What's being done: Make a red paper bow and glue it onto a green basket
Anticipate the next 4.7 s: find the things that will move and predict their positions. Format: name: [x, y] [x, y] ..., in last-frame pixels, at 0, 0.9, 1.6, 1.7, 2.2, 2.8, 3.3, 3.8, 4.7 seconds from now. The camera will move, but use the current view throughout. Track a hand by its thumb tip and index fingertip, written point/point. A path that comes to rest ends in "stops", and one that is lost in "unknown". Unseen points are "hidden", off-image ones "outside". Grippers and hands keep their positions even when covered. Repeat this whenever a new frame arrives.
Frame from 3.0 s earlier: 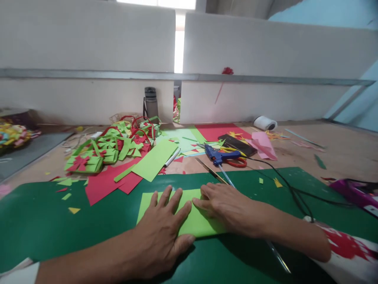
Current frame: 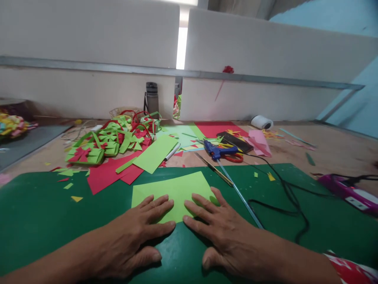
left hand: [164, 263]/[182, 225] [175, 256]/[185, 230] [170, 244]/[177, 235] [169, 244]/[177, 234] [167, 242]/[178, 233] [154, 236]/[168, 229] [169, 204]/[154, 223] [172, 219]/[156, 226] [133, 210]/[108, 219]
right hand: [201, 273]/[181, 220] [194, 214]/[198, 219] [186, 221]/[199, 222] [189, 221]/[202, 222] [216, 216]/[230, 221] [231, 212]/[244, 217] [189, 217]/[192, 219] [189, 216]/[193, 218] [191, 215]/[202, 218]

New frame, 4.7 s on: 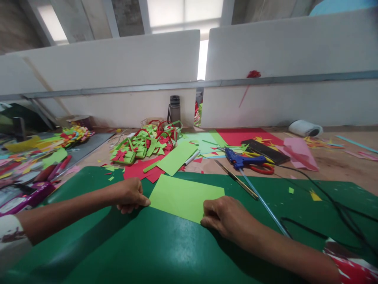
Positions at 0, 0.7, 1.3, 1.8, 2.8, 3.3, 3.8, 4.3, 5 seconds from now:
light green paper sheet: [186, 198] [186, 198] [189, 198] [192, 200] [192, 195] [194, 183] [196, 199] stops
left hand: [154, 206]/[135, 209] [200, 261]/[204, 206] [199, 260]/[209, 215] [194, 238]/[209, 226] [171, 181]/[173, 173] [166, 188]/[173, 190] [170, 218]/[173, 230] [175, 221]/[176, 235] [190, 237]/[193, 211]
right hand: [207, 221]/[217, 225] [206, 217]/[196, 203] [208, 196]/[207, 179] [213, 185]/[210, 177] [225, 182]/[216, 181] [229, 186]/[222, 185] [233, 233]/[211, 225] [226, 230]/[229, 240] [209, 207]/[221, 220]

